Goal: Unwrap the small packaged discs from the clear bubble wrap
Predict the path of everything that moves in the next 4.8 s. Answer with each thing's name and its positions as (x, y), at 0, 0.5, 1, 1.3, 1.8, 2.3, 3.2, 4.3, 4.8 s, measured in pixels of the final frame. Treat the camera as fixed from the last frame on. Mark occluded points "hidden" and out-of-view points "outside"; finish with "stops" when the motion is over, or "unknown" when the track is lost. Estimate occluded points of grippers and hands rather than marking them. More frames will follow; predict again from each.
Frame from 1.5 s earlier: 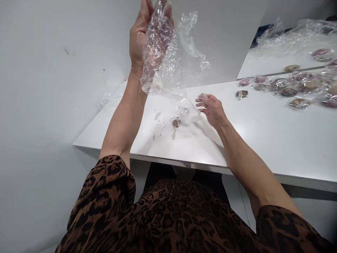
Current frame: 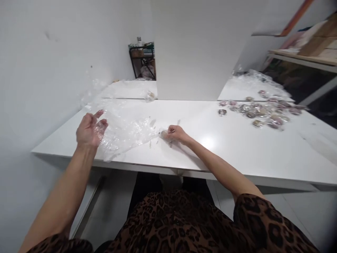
clear bubble wrap sheet: (122, 131) (134, 140) (157, 155) (159, 165) (144, 121) (109, 92) hidden hidden hidden
clear bubble wrap bundle: (151, 96) (151, 96) (151, 96) (151, 96) (151, 96) (151, 96) hidden (182, 137) (186, 137)
small packaged tan disc: (152, 95) (152, 95) (152, 95) (152, 95) (152, 95) (152, 95) hidden (174, 131) (171, 133)

